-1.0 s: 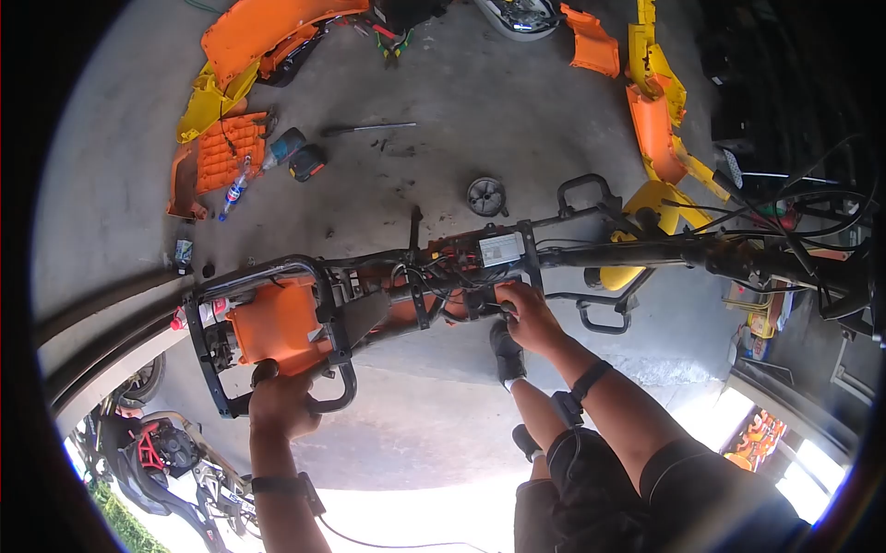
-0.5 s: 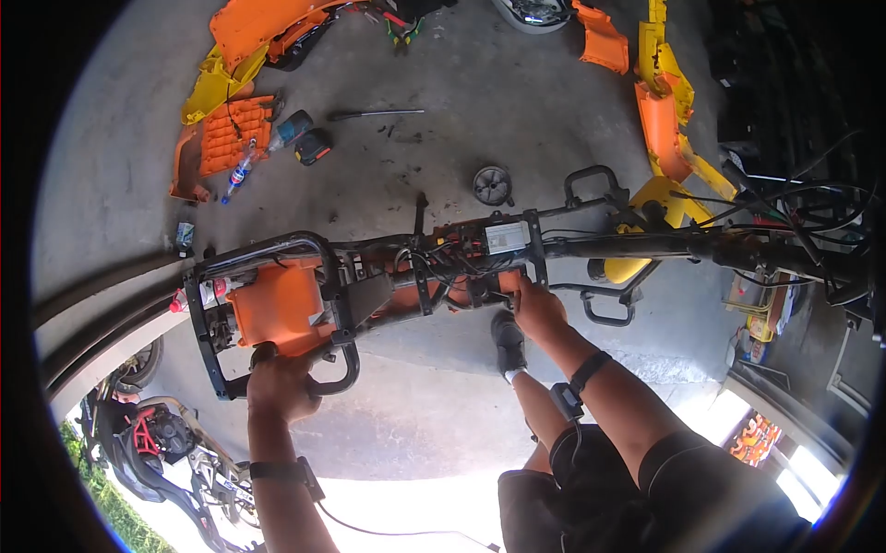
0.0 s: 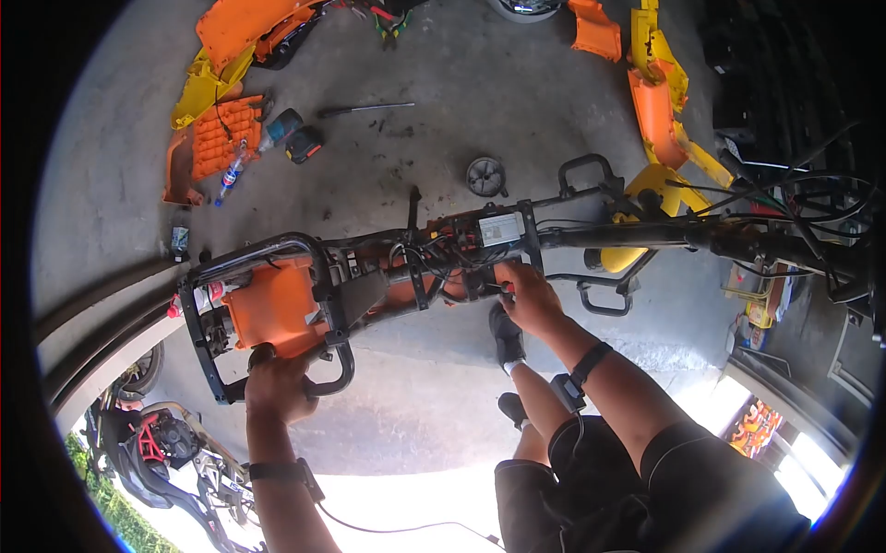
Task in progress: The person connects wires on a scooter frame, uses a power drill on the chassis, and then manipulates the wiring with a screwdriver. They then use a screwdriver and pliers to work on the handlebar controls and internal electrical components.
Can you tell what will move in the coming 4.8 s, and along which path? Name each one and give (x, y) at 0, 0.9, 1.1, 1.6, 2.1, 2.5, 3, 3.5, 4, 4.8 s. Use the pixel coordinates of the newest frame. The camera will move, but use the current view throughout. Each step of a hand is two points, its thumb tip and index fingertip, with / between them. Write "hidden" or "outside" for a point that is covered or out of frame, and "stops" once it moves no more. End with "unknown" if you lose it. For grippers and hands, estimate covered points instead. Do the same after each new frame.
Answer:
right hand: (508, 284)/(510, 268) (510, 287)/(510, 264) (519, 299)/(521, 283) (507, 290)/(518, 267) (510, 294)/(522, 272) (506, 297)/(513, 279) (509, 305)/(519, 290) (509, 295)/(513, 282) (514, 304)/(518, 302) (499, 290)/(501, 293)

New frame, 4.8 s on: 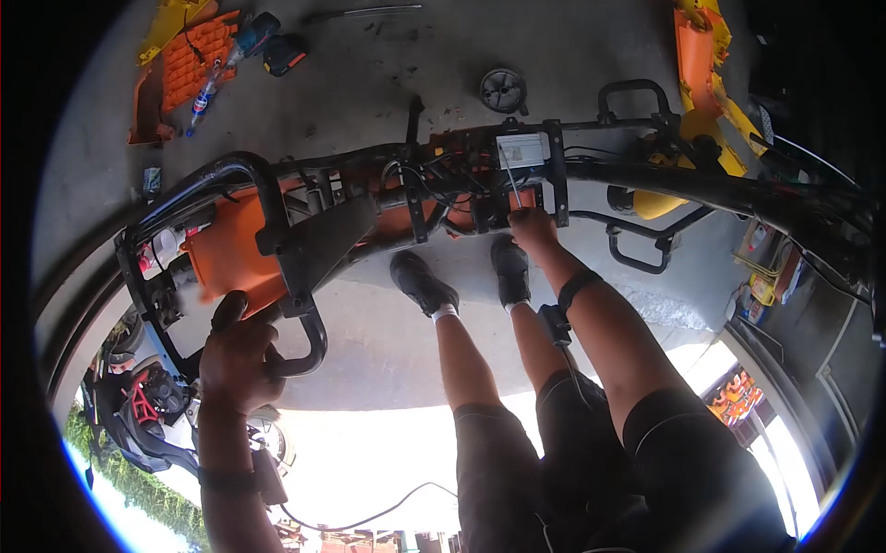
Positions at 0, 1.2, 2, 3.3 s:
right hand: (513, 223)/(515, 226) (500, 210)/(503, 199) (498, 207)/(498, 203) (490, 212)/(495, 210)

